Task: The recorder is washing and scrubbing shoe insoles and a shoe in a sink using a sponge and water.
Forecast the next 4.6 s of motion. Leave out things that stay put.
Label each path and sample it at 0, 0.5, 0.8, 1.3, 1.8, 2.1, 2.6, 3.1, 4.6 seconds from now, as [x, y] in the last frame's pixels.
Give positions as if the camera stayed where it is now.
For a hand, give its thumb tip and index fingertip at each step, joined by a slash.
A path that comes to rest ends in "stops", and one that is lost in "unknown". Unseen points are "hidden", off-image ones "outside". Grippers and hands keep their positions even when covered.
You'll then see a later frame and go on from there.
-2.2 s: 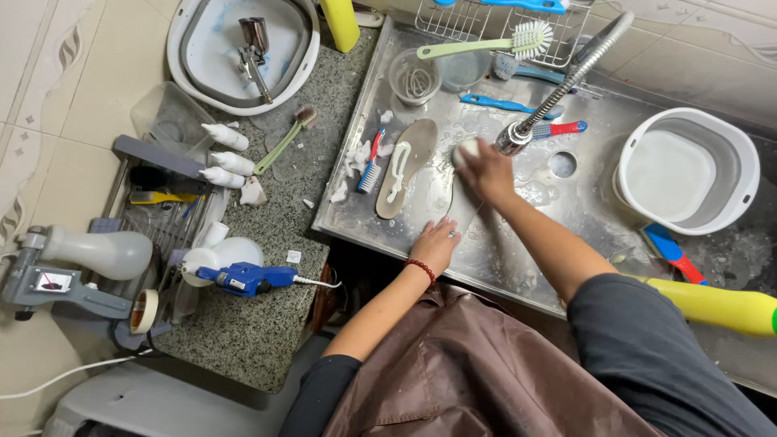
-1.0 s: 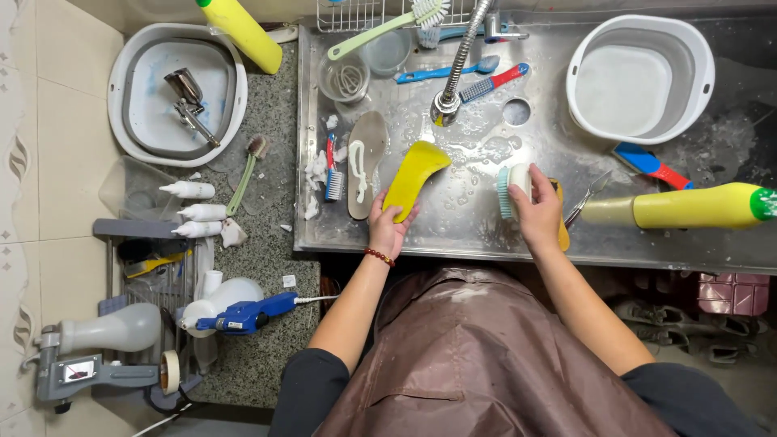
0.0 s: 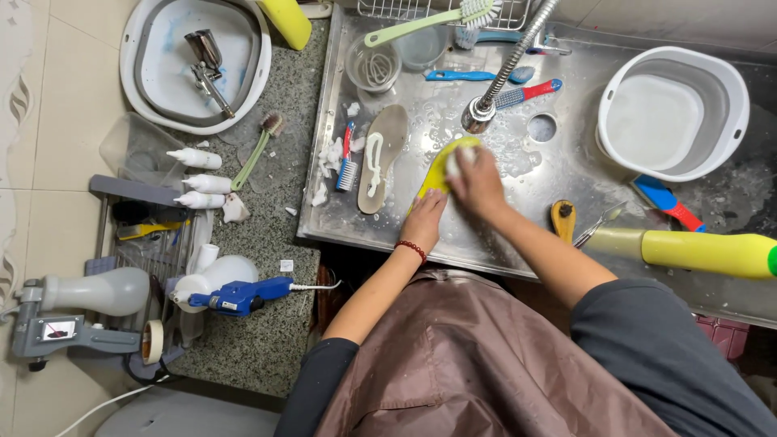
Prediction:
yellow and grey insole: [439, 174] [444, 169] [438, 174] [447, 174] [458, 180] [460, 172] [464, 179] [455, 167] [464, 164]
white oval scrub brush: [460, 159] [482, 145] [457, 142] [473, 137] [511, 181] [501, 211] [467, 141] [458, 181] [443, 180]
left hand: [432, 215]/[445, 195] [431, 215]/[443, 196] [432, 215]/[445, 196] [430, 217]/[443, 199] [451, 196]/[458, 181] [476, 208]/[458, 169] [463, 229]/[461, 198] [450, 219]/[455, 205] [454, 221]/[452, 216]
right hand: [451, 179]/[459, 149] [460, 170]/[468, 141] [445, 165]/[451, 141] [464, 140]/[476, 130] [500, 191]/[521, 167] [489, 220]/[509, 198] [460, 160]/[463, 133] [457, 188]/[452, 167] [448, 200]/[437, 185]

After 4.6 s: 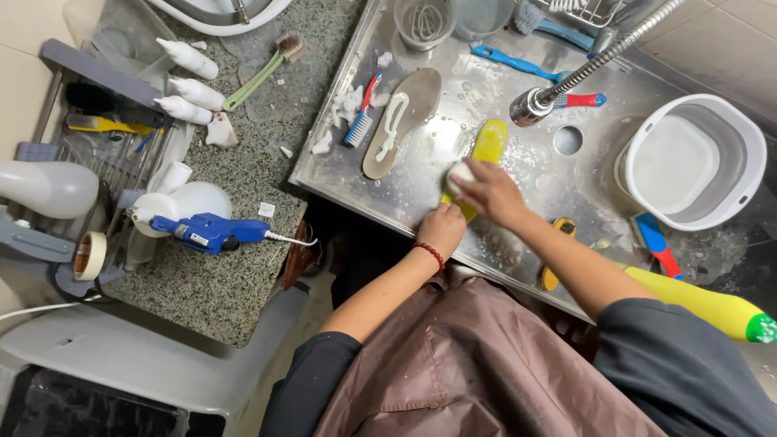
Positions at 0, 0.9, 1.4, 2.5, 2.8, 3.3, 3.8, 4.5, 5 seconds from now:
yellow and grey insole: [481, 164] [480, 160] [476, 165] [474, 181] [473, 172] [473, 178] [476, 177] [468, 174] [468, 187]
white oval scrub brush: [460, 176] [467, 174] [472, 170] [503, 140] [484, 173] [489, 120] [516, 119] [499, 214] [481, 156]
left hand: [455, 219]/[454, 213] [453, 217]/[453, 216] [451, 221]/[453, 219] [449, 231]/[467, 203] [449, 219]/[461, 210] [444, 217]/[463, 199] [444, 214]/[463, 196] [468, 197]/[462, 153] [472, 233]/[464, 172]
right hand: [458, 198]/[453, 179] [463, 198]/[457, 179] [464, 191]/[463, 171] [496, 135]/[518, 130] [474, 178]/[497, 156] [484, 134]/[494, 102] [502, 126]/[517, 107] [486, 223]/[506, 200] [471, 159]/[494, 136]

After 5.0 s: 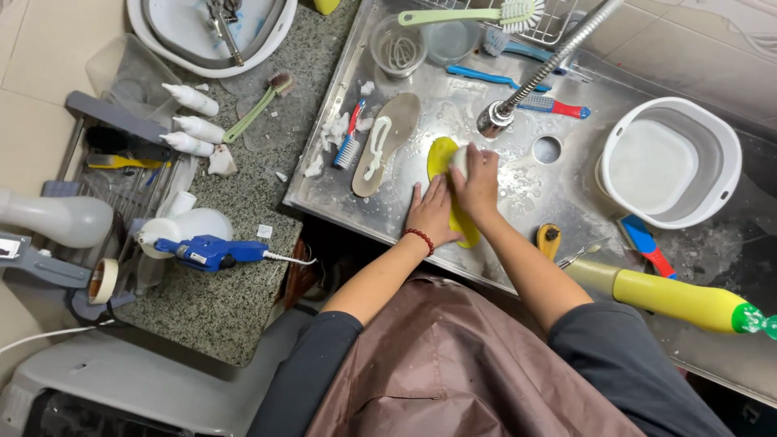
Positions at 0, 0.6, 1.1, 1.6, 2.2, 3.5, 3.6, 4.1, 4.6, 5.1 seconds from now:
yellow and grey insole: [452, 194] [451, 177] [452, 180] [456, 210] [455, 204] [464, 189] [466, 187] [464, 185] [474, 173] [435, 154]
white oval scrub brush: [460, 163] [464, 204] [467, 197] [432, 152] [448, 145] hidden hidden hidden [538, 157] [538, 157]
left hand: [460, 238]/[447, 181] [456, 232]/[446, 181] [456, 235]/[448, 183] [455, 243]/[448, 185] [451, 243]/[448, 181] [472, 164]/[468, 143] [470, 155]/[469, 146] [469, 137]/[467, 144] [459, 137]/[463, 124] [398, 106]/[416, 107]
right hand: [451, 166]/[470, 143] [455, 217]/[466, 190] [456, 199]/[464, 172] [431, 171]/[423, 143] [440, 164]/[442, 138] [506, 132]/[546, 85] [494, 123]/[508, 85] [503, 125]/[507, 111] [488, 201]/[487, 195] [476, 175]/[469, 176]

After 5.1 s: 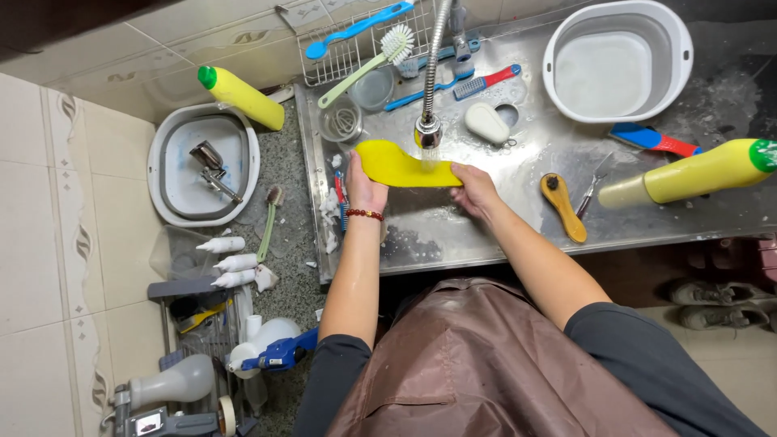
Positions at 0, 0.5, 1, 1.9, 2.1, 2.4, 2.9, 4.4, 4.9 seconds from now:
yellow and grey insole: [407, 169] [405, 175] [487, 157] [425, 184] [420, 165] [444, 174] [453, 173] [431, 177] [438, 178]
left hand: [352, 151]/[368, 143] [344, 173]/[355, 184] [442, 164]/[444, 159] [420, 187]/[416, 191] [411, 174]/[411, 181] [430, 157]/[438, 154] [424, 145]/[428, 141] [427, 177]/[427, 188] [425, 170]/[428, 167]
right hand: [453, 165]/[449, 169] [457, 155]/[447, 151] [541, 141]/[540, 126] [430, 162]/[425, 165] [420, 175]/[418, 165] [436, 179]/[438, 179] [482, 185]/[477, 187] [434, 166]/[434, 176] [437, 175]/[435, 180]

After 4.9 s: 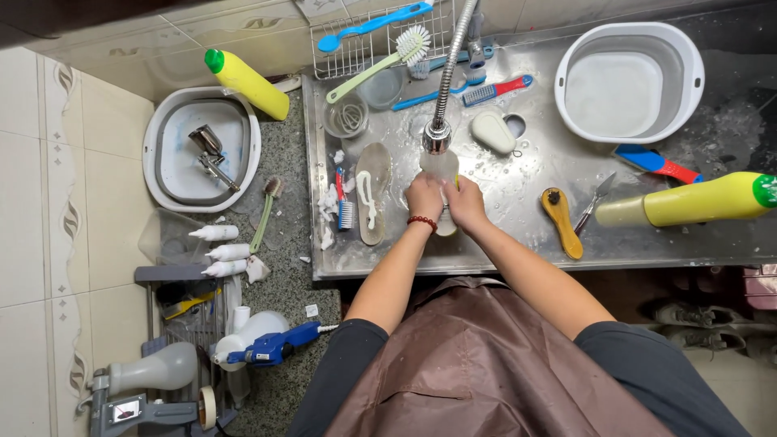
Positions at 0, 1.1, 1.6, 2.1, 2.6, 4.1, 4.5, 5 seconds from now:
yellow and grey insole: [443, 185] [435, 200] [432, 204] [430, 206] [444, 200] [426, 168] [429, 194] [439, 203]
left hand: [430, 176]/[434, 173] [433, 189]/[431, 189] [430, 200]/[433, 199] [428, 185]/[426, 191] [438, 164]/[442, 166] [393, 185]/[390, 170] [423, 179]/[420, 182] [430, 180]/[426, 185]
right hand: [442, 181]/[440, 186] [434, 175]/[430, 172] [438, 176]/[433, 171] [440, 170]/[432, 168] [451, 148]/[447, 159] [466, 151]/[462, 146] [428, 174]/[425, 179] [440, 170]/[437, 176]

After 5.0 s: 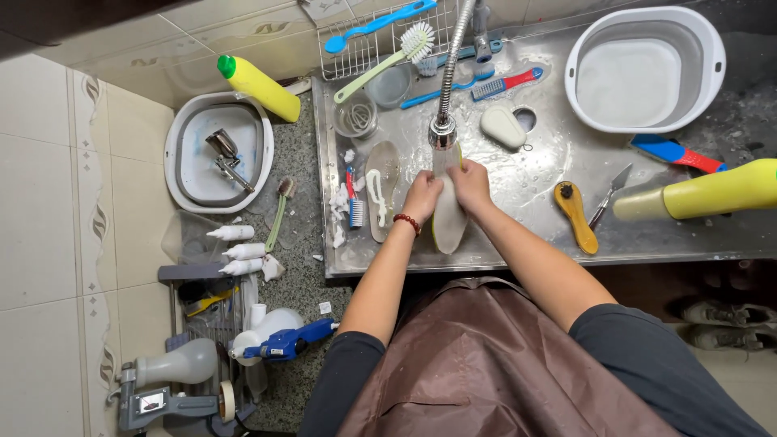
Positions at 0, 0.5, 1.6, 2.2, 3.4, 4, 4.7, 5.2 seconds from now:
yellow and grey insole: [448, 200] [451, 202] [461, 182] [451, 169] [438, 183] [451, 174] [457, 182] [445, 171]
left hand: [439, 177]/[436, 182] [444, 170]/[446, 171] [449, 151]/[446, 147] [446, 160]/[450, 145] [439, 177]/[439, 173] [447, 154]/[453, 148] [444, 143]/[442, 140] [425, 128]/[430, 134]
right hand: [449, 167]/[446, 172] [454, 153]/[449, 158] [460, 128]/[463, 145] [451, 194]/[459, 181] [451, 156]/[447, 161] [460, 144]/[453, 156] [454, 143]/[451, 145] [439, 155]/[433, 148]

